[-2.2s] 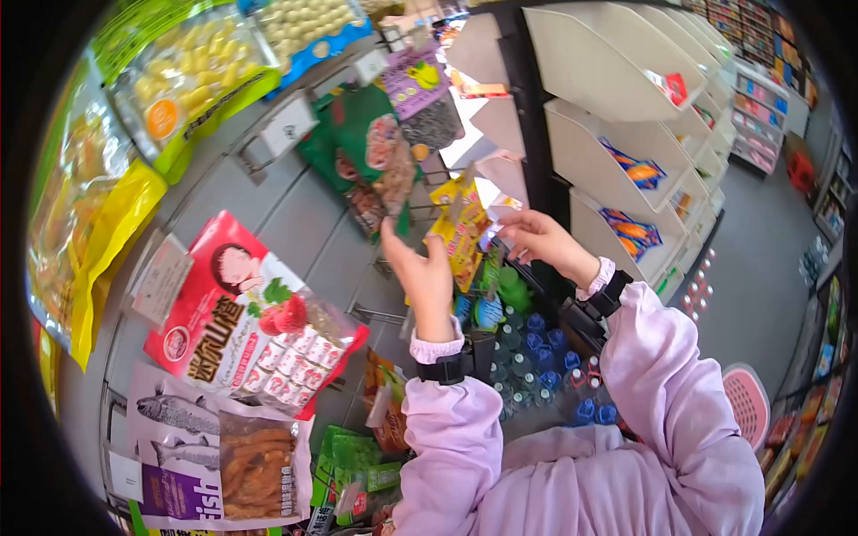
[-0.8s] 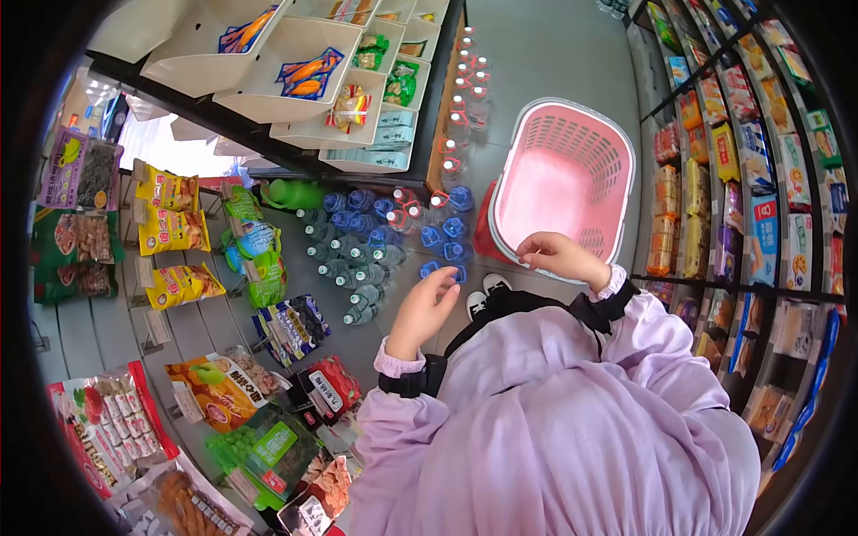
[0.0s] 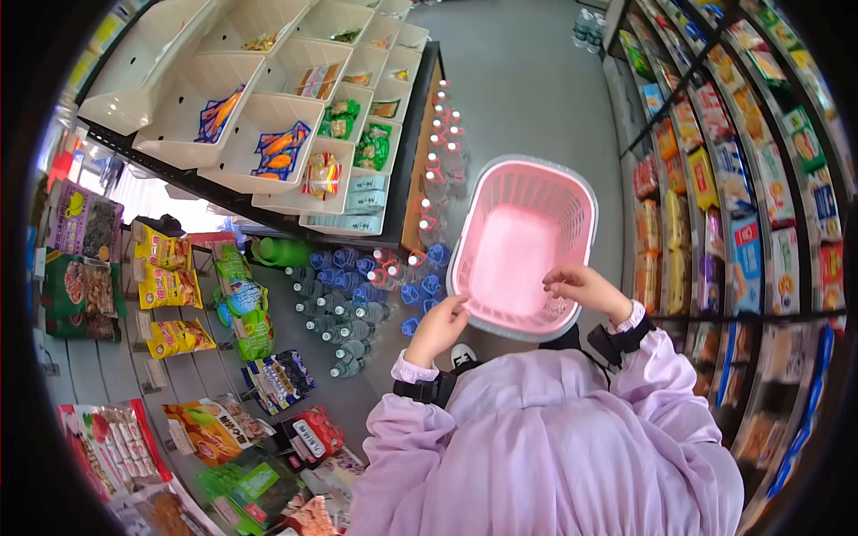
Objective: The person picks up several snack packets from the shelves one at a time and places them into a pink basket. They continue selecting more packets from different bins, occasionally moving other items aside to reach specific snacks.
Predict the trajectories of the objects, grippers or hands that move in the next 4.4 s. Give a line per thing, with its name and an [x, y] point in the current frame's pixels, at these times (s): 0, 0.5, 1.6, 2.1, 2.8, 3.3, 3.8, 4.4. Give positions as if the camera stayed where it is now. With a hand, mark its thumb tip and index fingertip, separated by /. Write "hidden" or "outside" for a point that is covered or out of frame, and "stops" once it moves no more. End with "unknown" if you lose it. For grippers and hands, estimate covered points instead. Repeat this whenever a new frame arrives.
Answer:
left hand: [466, 314]/[464, 299] [558, 278]/[545, 269] [596, 190]/[582, 188] [580, 210]/[566, 210] [524, 93]/[512, 98] [477, 80]/[465, 87] [307, 26]/[288, 30] [171, 33]/[166, 40]
right hand: [555, 288]/[547, 284] [605, 224]/[597, 225] [618, 128]/[611, 132] [606, 117]/[599, 123] [521, 39]/[517, 44] [474, 20]/[469, 24] outside [193, 11]/[189, 13]

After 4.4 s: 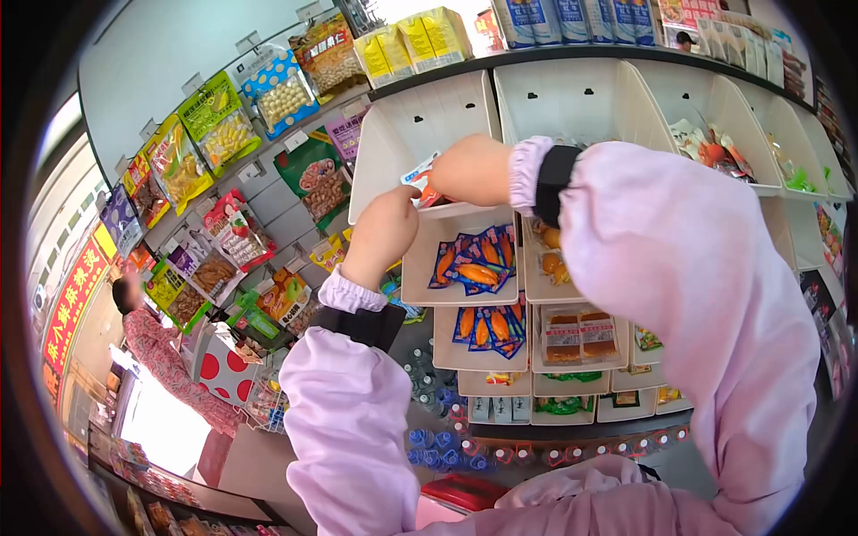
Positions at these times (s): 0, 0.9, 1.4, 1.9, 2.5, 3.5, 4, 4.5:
white and red snack packet: [424, 181] [407, 164] [516, 445] [540, 520] outside [467, 527] stops
left hand: [407, 202]/[415, 193] [354, 215]/[416, 202] [512, 456]/[514, 433] [542, 524]/[543, 513] outside [452, 532]/[447, 530] [445, 507]/[444, 498] [488, 364]/[490, 349]
right hand: [459, 191]/[458, 185] [498, 178]/[495, 170] [578, 461]/[566, 444] [562, 513]/[557, 510] outside outside [606, 485]/[599, 484] [659, 402]/[646, 396]

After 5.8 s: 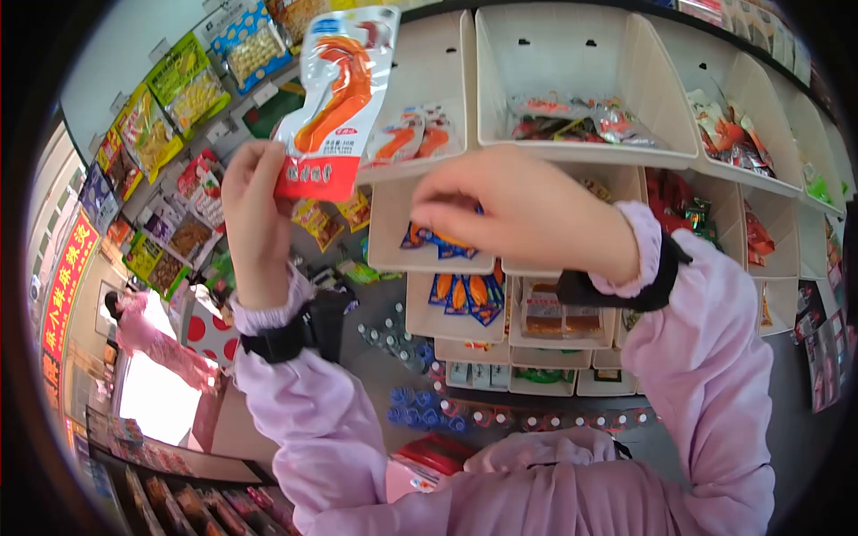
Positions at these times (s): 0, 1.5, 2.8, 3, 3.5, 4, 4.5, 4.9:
white and red snack packet: [337, 102] [407, 498] [427, 495] stops
white and red snack packet: hidden hidden [398, 144] [398, 144] [385, 146] [363, 97] [328, 243] [424, 423]
left hand: [276, 147]/[284, 147] [423, 516]/[419, 507] [375, 333]/[375, 314] [346, 183]/[355, 163] [376, 155]/[369, 137] [359, 107]/[356, 90] [314, 248]/[312, 217] [416, 445]/[408, 425]
right hand: [432, 221]/[433, 208] [435, 505]/[427, 502] [564, 388]/[549, 375] [524, 239]/[497, 215] [406, 155]/[409, 149] [386, 125]/[382, 104] [367, 252]/[355, 205] [461, 440]/[444, 417]

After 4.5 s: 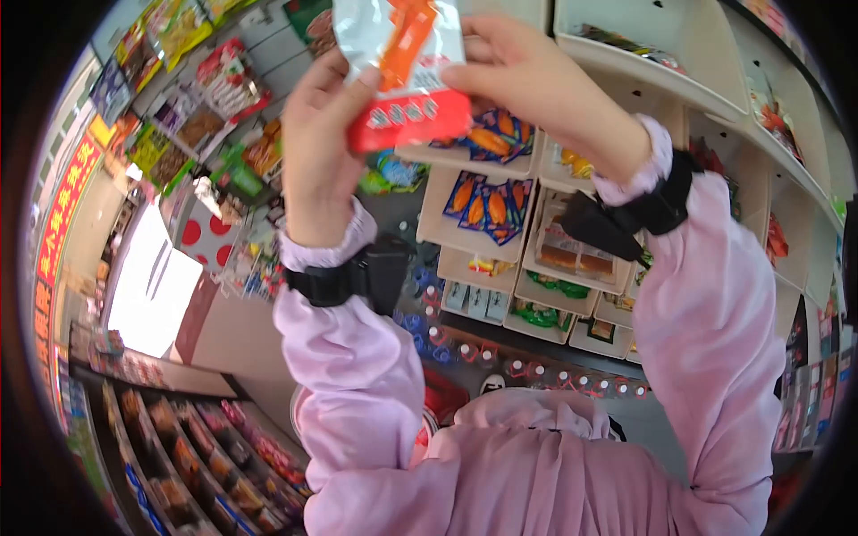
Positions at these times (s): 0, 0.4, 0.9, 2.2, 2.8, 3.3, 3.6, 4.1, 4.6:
white and red snack packet: [404, 56] [438, 304] [459, 444] [414, 424] [403, 413] stops
white and red snack packet: hidden hidden hidden hidden [495, 25] [495, 25] [491, 25] [485, 26] [466, 26]
left hand: [375, 71]/[377, 48] [418, 351]/[413, 327] [451, 477]/[445, 463] [405, 439]/[406, 430] [393, 389]/[386, 377] [565, 273]/[565, 245] [612, 52]/[607, 35] [464, 29]/[459, 16] [482, 27]/[470, 24]
right hand: [441, 78]/[429, 45] [470, 350]/[455, 322] [476, 461]/[466, 451] [413, 441]/[407, 442] [495, 417]/[485, 416] [679, 342]/[661, 334] [734, 217]/[712, 197] outside [501, 30]/[506, 25]

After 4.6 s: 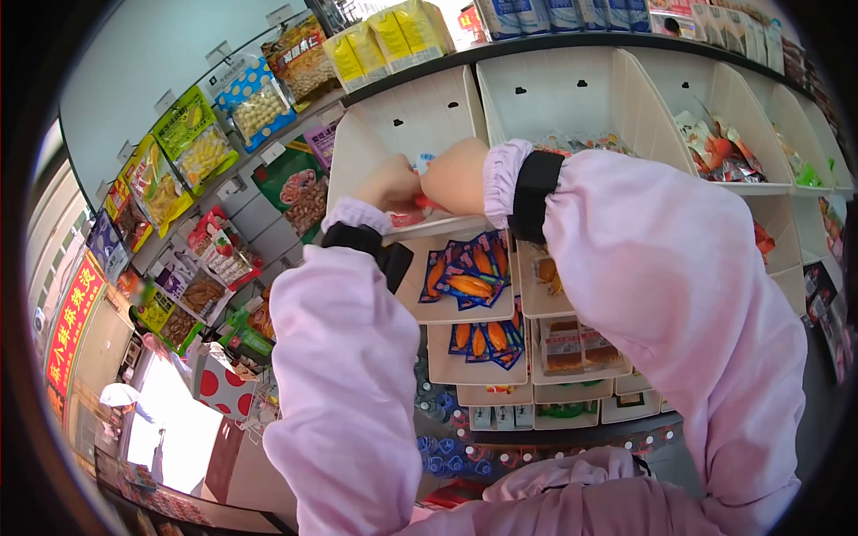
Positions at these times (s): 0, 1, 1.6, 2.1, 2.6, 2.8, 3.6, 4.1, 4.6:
white and red snack packet: [418, 196] [493, 386] [558, 514] outside outside outside outside stops
left hand: [433, 191]/[422, 187] [489, 422]/[484, 399] [558, 532]/[557, 521] outside outside outside [427, 520]/[421, 512] [571, 445]/[570, 433] [712, 199]/[711, 171]
right hand: [449, 199]/[453, 190] [532, 402]/[523, 400] [575, 507]/[573, 510] outside outside outside [578, 492]/[571, 488] [687, 464]/[672, 458] [798, 339]/[784, 324]

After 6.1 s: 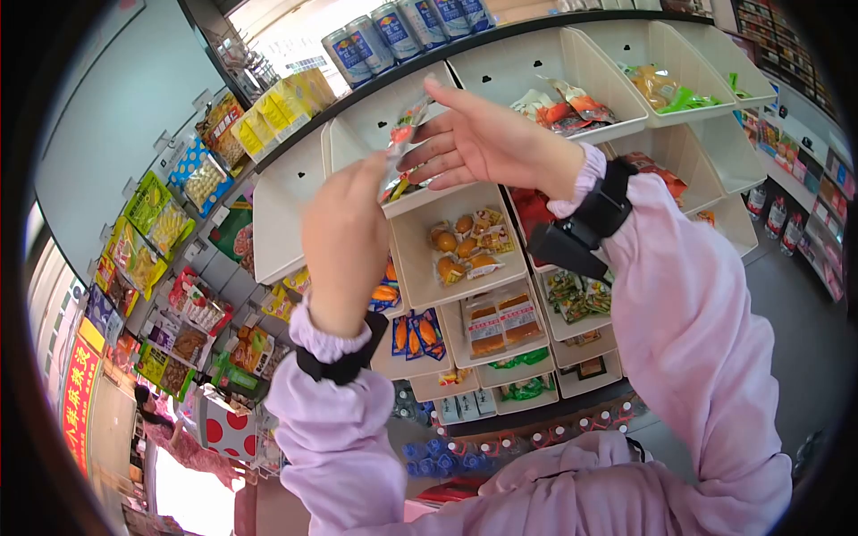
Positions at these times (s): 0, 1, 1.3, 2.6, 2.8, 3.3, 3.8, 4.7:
silver-white duck claw snack packet: [405, 134] [506, 462] [472, 498] outside outside hidden hidden hidden
silver and red snack packet: hidden hidden hidden hidden hidden hidden [463, 159] [441, 160]
left hand: [372, 196]/[382, 166] [504, 477]/[502, 462] [465, 511]/[463, 501] outside outside [459, 467]/[458, 459] [459, 311]/[456, 295] [426, 160]/[410, 149]
right hand: [428, 96]/[404, 146] [528, 467]/[513, 467] [493, 508]/[485, 501] outside outside [530, 450]/[526, 447] [620, 267]/[607, 256] [478, 144]/[467, 145]

